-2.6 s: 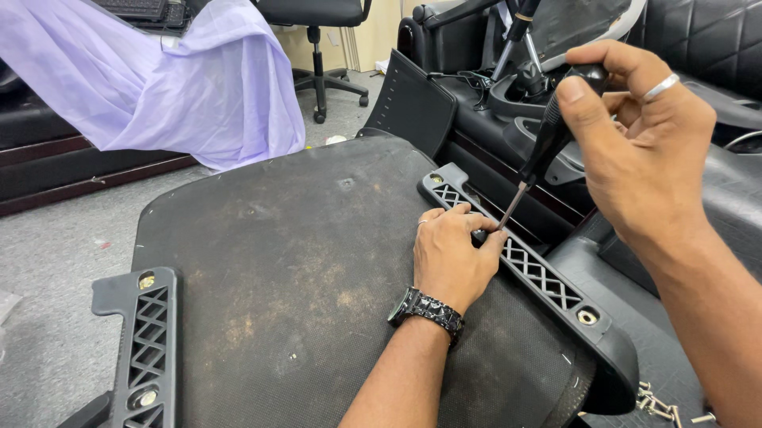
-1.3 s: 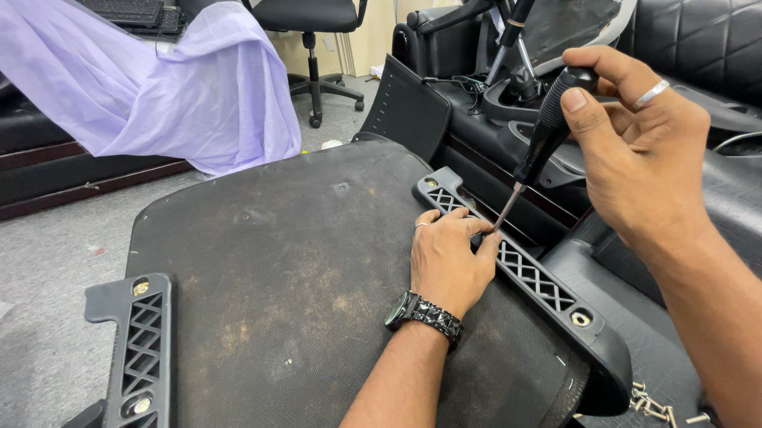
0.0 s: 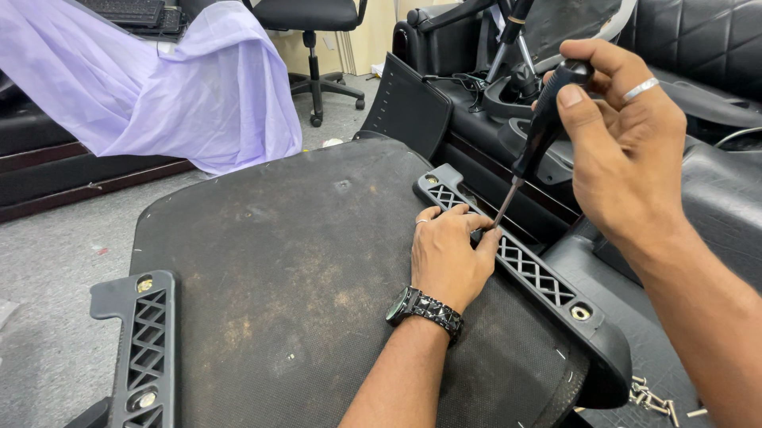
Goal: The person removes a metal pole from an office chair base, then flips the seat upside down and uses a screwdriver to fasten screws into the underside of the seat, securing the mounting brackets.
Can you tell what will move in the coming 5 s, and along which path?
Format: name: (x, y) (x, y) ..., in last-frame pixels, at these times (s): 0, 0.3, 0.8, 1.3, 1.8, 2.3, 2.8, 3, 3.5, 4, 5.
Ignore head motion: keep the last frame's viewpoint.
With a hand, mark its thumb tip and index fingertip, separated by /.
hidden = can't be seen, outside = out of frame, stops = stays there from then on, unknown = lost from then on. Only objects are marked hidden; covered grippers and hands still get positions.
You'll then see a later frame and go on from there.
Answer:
left hand: (496, 231)/(489, 222) (497, 231)/(490, 224) (497, 231)/(490, 224) (497, 231)/(490, 223) (498, 232)/(490, 221) (496, 232)/(488, 222) (497, 232)/(489, 222) (497, 232)/(489, 222) (498, 233)/(491, 220) (498, 233)/(491, 223) (507, 245)/(491, 223)
right hand: (564, 90)/(568, 48) (555, 85)/(564, 53) (575, 74)/(564, 46) (550, 81)/(562, 47) (554, 79)/(557, 47) (583, 70)/(566, 48) (562, 80)/(575, 54) (573, 77)/(576, 50) (574, 77)/(565, 53) (571, 81)/(568, 44) (578, 77)/(568, 47)

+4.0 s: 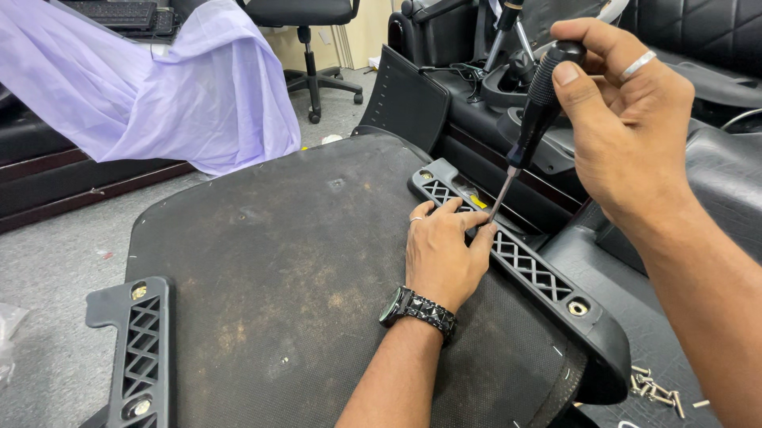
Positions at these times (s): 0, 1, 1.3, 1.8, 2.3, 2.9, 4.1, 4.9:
left hand: (494, 226)/(487, 215) (503, 237)/(487, 215) (502, 238)/(485, 215) (494, 231)/(484, 217) (492, 225)/(468, 195) (486, 205)/(424, 143) (486, 226)/(483, 217) (486, 226)/(484, 217)
right hand: (559, 67)/(554, 28) (566, 62)/(555, 31) (549, 64)/(551, 26) (547, 49)/(539, 27) (535, 57)/(545, 26) (547, 58)/(556, 29) (549, 65)/(543, 33) (533, 60)/(541, 28)

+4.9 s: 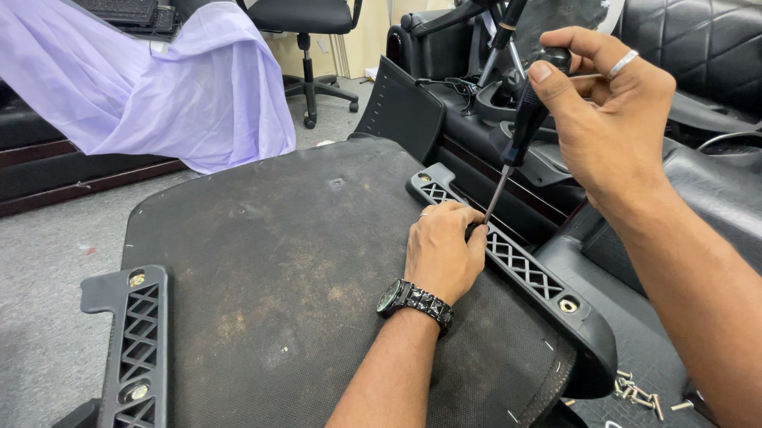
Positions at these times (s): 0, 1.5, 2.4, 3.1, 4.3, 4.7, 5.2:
right hand: (536, 71)/(543, 42) (525, 68)/(539, 37) (546, 60)/(546, 41) (540, 60)/(543, 34) (558, 63)/(551, 41) (551, 67)/(551, 42) (535, 71)/(552, 39)

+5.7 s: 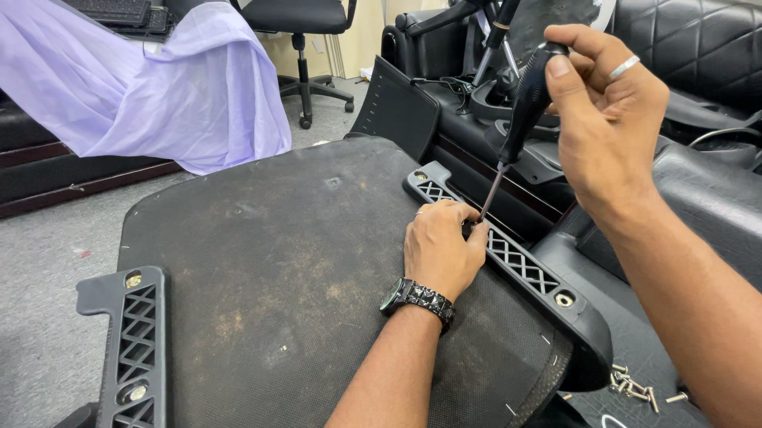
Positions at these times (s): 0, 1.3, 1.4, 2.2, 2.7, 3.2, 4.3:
right hand: (551, 63)/(553, 37) (551, 59)/(557, 39) (549, 56)/(555, 33) (558, 56)/(546, 36) (547, 56)/(538, 36) (533, 55)/(536, 29) (543, 45)/(552, 31)

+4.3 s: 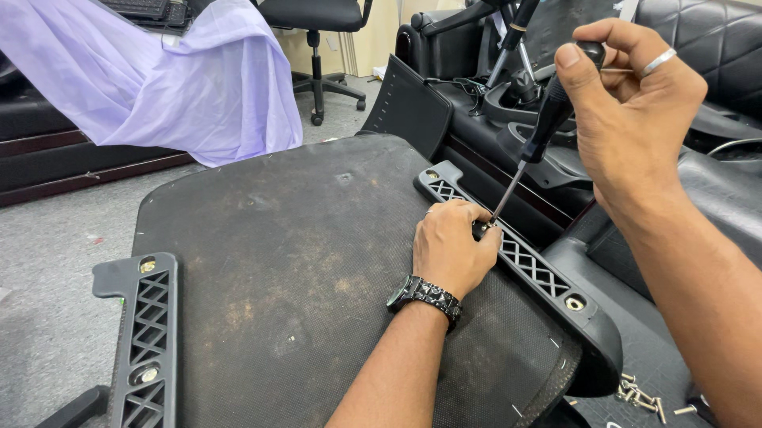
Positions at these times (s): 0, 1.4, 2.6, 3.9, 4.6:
right hand: (566, 44)/(575, 31) (582, 50)/(577, 33) (555, 43)/(560, 24) (580, 48)/(571, 31) (594, 51)/(579, 38)

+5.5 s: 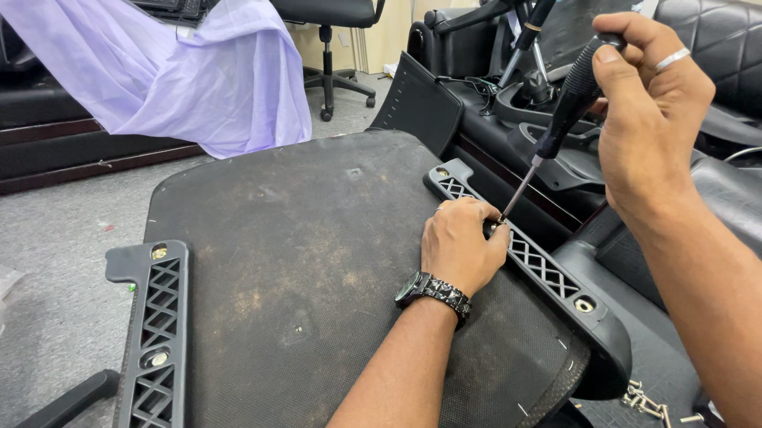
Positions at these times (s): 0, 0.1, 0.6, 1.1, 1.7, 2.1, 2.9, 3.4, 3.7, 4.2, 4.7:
black-handled screwdriver: (561, 120) (559, 121) (563, 120) (559, 122) (562, 120) (564, 122) (570, 125) (551, 121) (557, 117) (623, 141) (594, 241)
left hand: (505, 226)/(496, 219) (504, 226)/(495, 219) (505, 225)/(496, 219) (504, 224)/(495, 219) (503, 223)/(496, 216) (506, 224)/(496, 219) (505, 226)/(494, 220) (504, 225)/(494, 218) (505, 225)/(494, 220) (501, 204)/(490, 212) (498, 195)/(487, 204)
right hand: (602, 53)/(597, 30) (593, 46)/(593, 24) (607, 51)/(602, 27) (576, 68)/(598, 26) (600, 68)/(611, 28) (598, 63)/(607, 33) (599, 70)/(615, 33) (585, 54)/(583, 27) (596, 62)/(604, 35) (659, 53)/(648, 35) (510, 216)/(520, 209)

